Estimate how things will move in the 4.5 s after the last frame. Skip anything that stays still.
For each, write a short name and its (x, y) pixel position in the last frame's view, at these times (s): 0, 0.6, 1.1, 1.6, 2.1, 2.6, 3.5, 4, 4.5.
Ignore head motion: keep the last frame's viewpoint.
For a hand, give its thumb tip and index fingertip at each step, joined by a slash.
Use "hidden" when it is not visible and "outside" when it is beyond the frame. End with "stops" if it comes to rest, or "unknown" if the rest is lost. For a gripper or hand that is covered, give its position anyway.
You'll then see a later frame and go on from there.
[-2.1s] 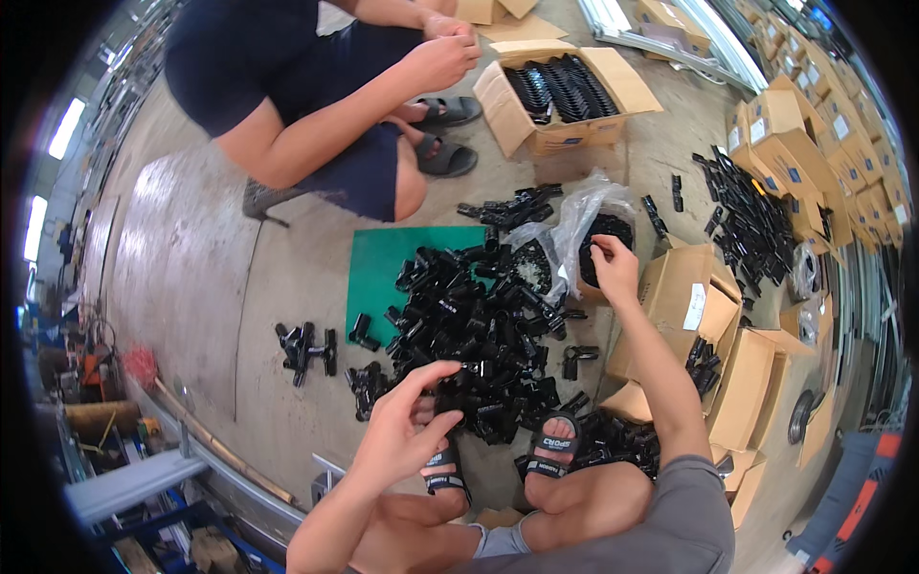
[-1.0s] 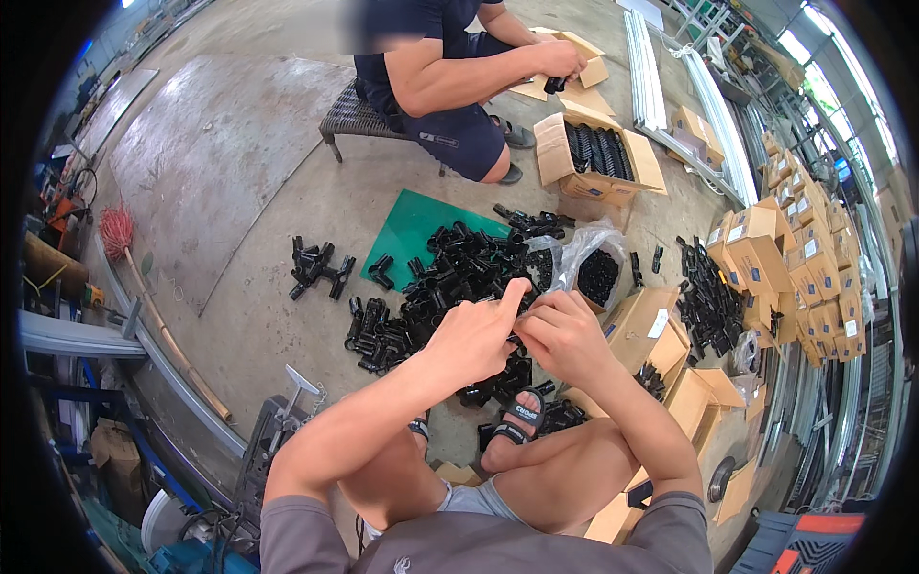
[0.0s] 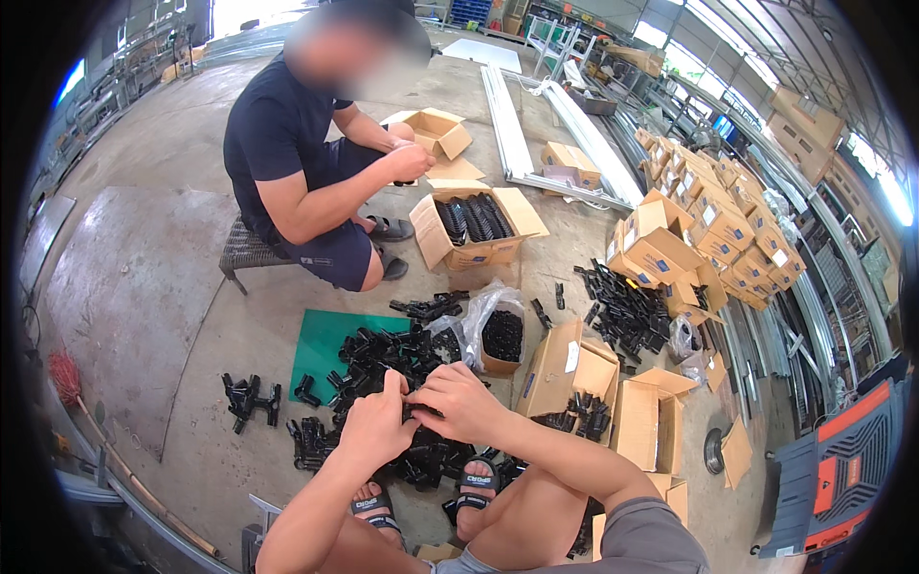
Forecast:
black metal pipe joint: (409, 409) (409, 407) (400, 404) (412, 387) (417, 380) (419, 382) (416, 378) (364, 371) (354, 373)
left hand: (416, 423)/(401, 389) (416, 422)/(397, 391) (408, 415)/(391, 387) (414, 402)/(395, 387) (407, 396)/(391, 387) (417, 400)/(399, 389) (414, 399)/(399, 388) (357, 381)/(348, 378) (347, 383)/(339, 378)
right hand: (420, 414)/(417, 405) (420, 412)/(418, 405) (422, 415)/(409, 401) (432, 376)/(423, 354) (436, 376)/(431, 353) (437, 375)/(431, 353) (431, 366)/(421, 354) (449, 342)/(447, 340) (444, 353)/(445, 353)

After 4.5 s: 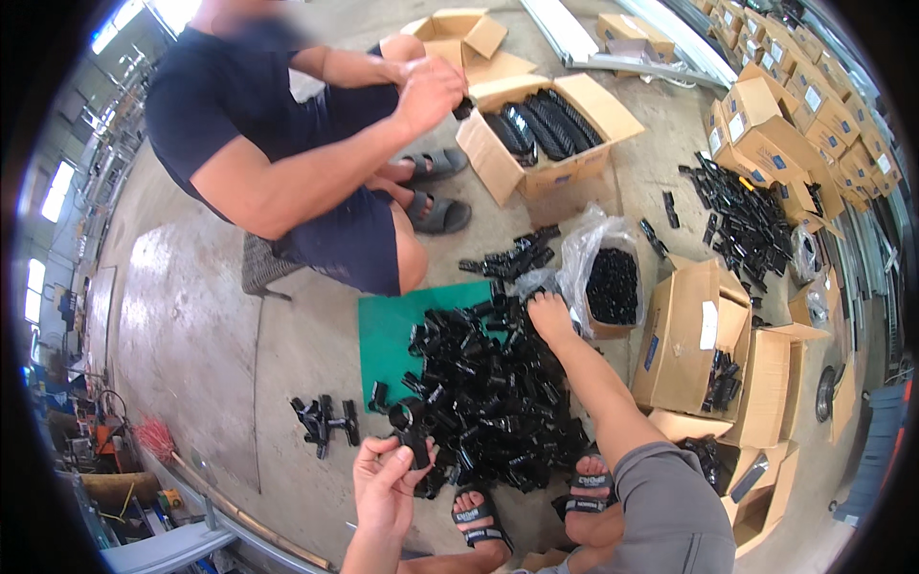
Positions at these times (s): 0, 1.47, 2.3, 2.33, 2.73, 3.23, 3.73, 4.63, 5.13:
black metal pipe joint: (411, 432) (481, 527) (522, 488) (523, 488) (523, 485) (529, 499) (530, 502) stops
left hand: (403, 450)/(393, 443) (479, 534)/(455, 530) (520, 520)/(496, 515) (520, 520)/(496, 515) (517, 508)/(498, 502) (520, 522)/(499, 517) (518, 524)/(498, 517) (526, 531)/(497, 531) (519, 533)/(493, 529)
right hand: (535, 309)/(536, 308) (515, 529)/(510, 518) (555, 496)/(552, 480) (555, 496)/(553, 479) (558, 497)/(559, 482) (555, 505)/(562, 494) (558, 510)/(562, 498) (559, 519)/(568, 508) (558, 520)/(560, 507)

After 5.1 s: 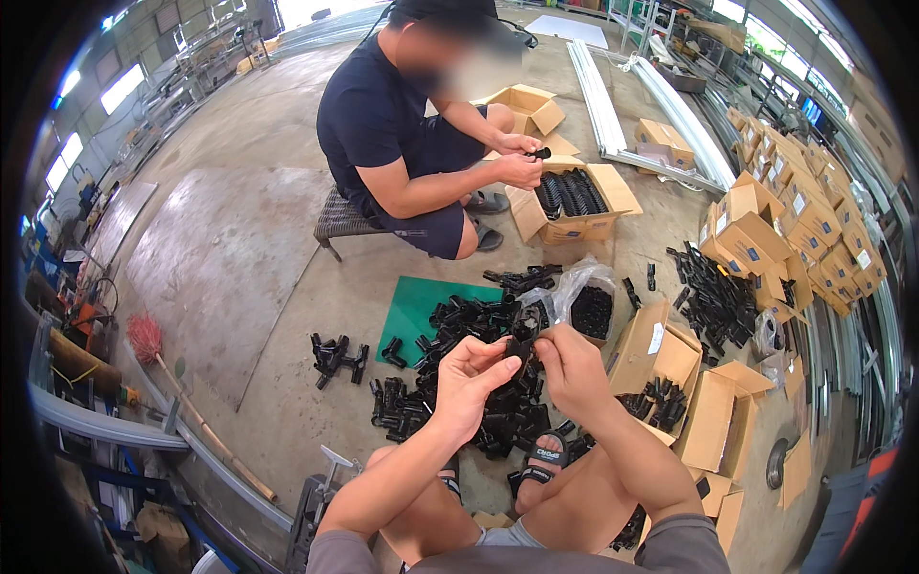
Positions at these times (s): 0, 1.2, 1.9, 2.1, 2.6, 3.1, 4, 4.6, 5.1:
black metal pipe joint: (524, 334) (573, 404) (663, 401) hidden hidden hidden hidden hidden hidden
black metal pipe joint: hidden hidden hidden hidden hidden (655, 401) (630, 364) (488, 349) (496, 358)
left hand: (513, 363)/(498, 354) (546, 412)/(544, 375) (525, 407)/(527, 385) (516, 407)/(520, 385) (516, 411)/(523, 387) (518, 413)/(522, 389) (550, 416)/(549, 357) (497, 364)/(478, 318) (479, 339)/(479, 321)
right hand: (540, 347)/(542, 340) (580, 369)/(581, 382) (650, 409)/(661, 415) (636, 409)/(656, 413) (639, 410)/(662, 412) (639, 410)/(658, 408) (633, 360)/(638, 338) (509, 343)/(500, 342) (540, 340)/(537, 338)

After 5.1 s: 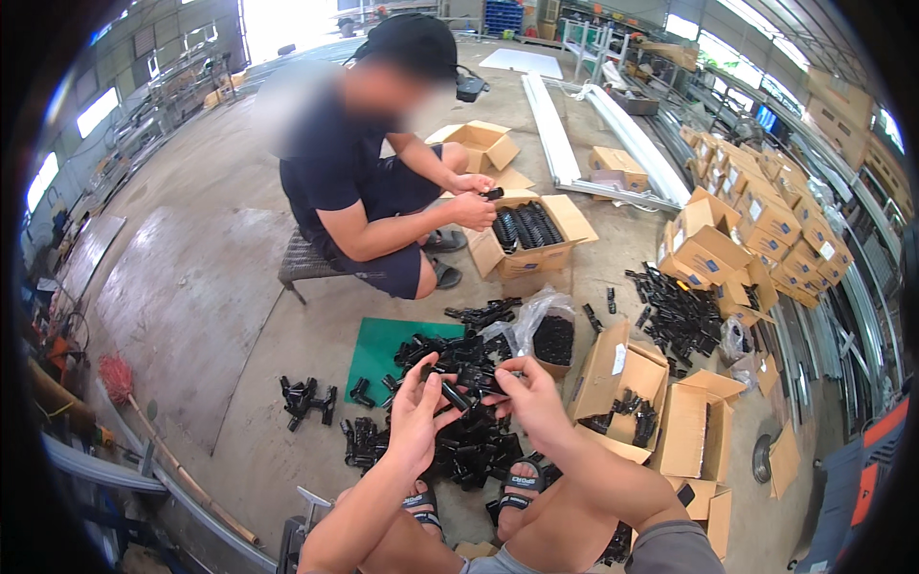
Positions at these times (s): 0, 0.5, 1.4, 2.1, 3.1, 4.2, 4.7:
black metal pipe joint: (457, 392) (458, 380) (453, 382) (454, 384) (450, 385) (434, 397) (438, 401)
left hand: (438, 375)/(437, 357) (463, 383)/(455, 358) (466, 394)/(440, 347) (466, 393)/(448, 355) (449, 386)/(435, 354) (440, 416)/(442, 376) (444, 417)/(448, 378)
right hand: (498, 371)/(495, 370) (478, 392)/(474, 381) (474, 405)/(468, 369) (472, 410)/(465, 376) (468, 418)/(458, 375) (549, 348)/(550, 344) (547, 349)/(548, 347)

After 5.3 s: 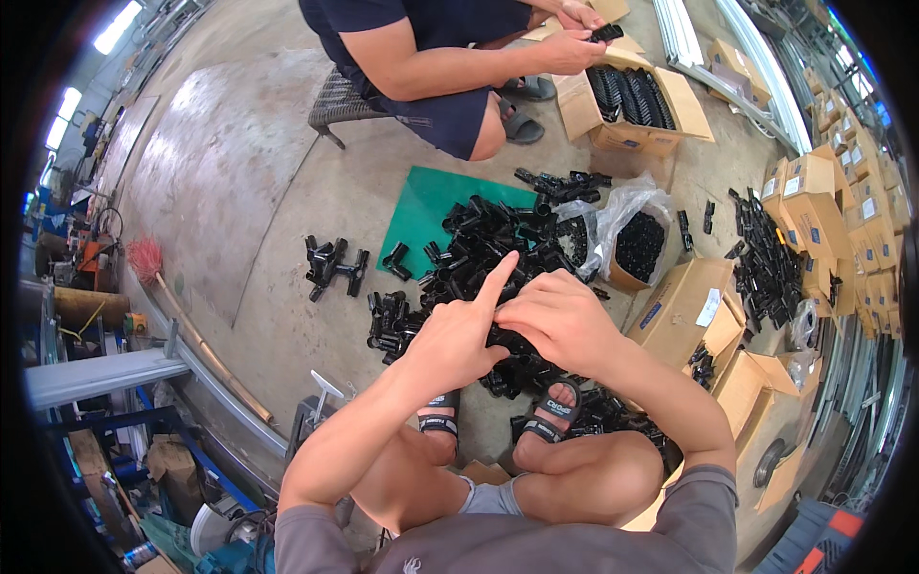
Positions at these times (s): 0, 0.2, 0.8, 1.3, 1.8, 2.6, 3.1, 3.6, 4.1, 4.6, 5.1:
black metal pipe joint: (501, 336) (502, 344) (494, 341) (496, 345) (492, 329) (480, 292) (486, 286) (497, 265) (506, 324) (511, 339) (536, 337)
left hand: (496, 353)/(507, 255) (497, 359)/(506, 265) (492, 358)/(496, 271) (494, 353)/(499, 271) (494, 344)/(478, 304) (479, 320)/(457, 297) (483, 315)/(464, 292) (501, 303)/(477, 272) (517, 372)/(476, 330) (520, 379)/(480, 338) (535, 386)/(503, 344)
right hand: (514, 328)/(510, 320) (509, 340)/(505, 335) (506, 346)/(507, 340) (508, 349)/(508, 341) (548, 282)/(549, 276) (575, 247)/(574, 247) (574, 243)/(574, 238) (574, 257)/(566, 249) (538, 341)/(542, 327) (544, 356)/(548, 328) (563, 349)/(565, 336)

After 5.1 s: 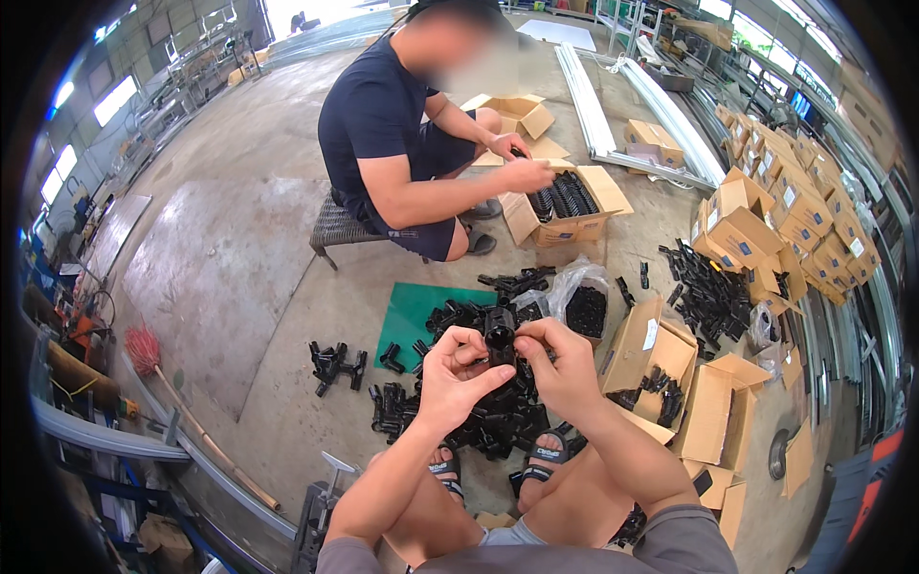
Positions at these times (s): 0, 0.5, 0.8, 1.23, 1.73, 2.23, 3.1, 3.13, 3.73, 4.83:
black metal pipe joint: (501, 339) (497, 340) (498, 341) (502, 343) (502, 349) (511, 362) (501, 343) (502, 344) (512, 354) (507, 363)
left hand: (508, 371)/(483, 348) (505, 371)/(478, 348) (507, 372)/(480, 349) (508, 375)/(481, 352) (509, 380)/(485, 355) (513, 380)/(489, 357) (508, 376)/(486, 351) (508, 376)/(486, 352) (518, 383)/(497, 339) (495, 376)/(489, 318)
right hand: (520, 342)/(519, 335) (522, 350)/(519, 334) (523, 351)/(521, 335) (523, 354)/(525, 345) (525, 361)/(527, 358) (525, 360)/(529, 351) (524, 354)/(524, 343) (525, 353)/(526, 342) (525, 354)/(518, 326) (379, 572)/(367, 552)

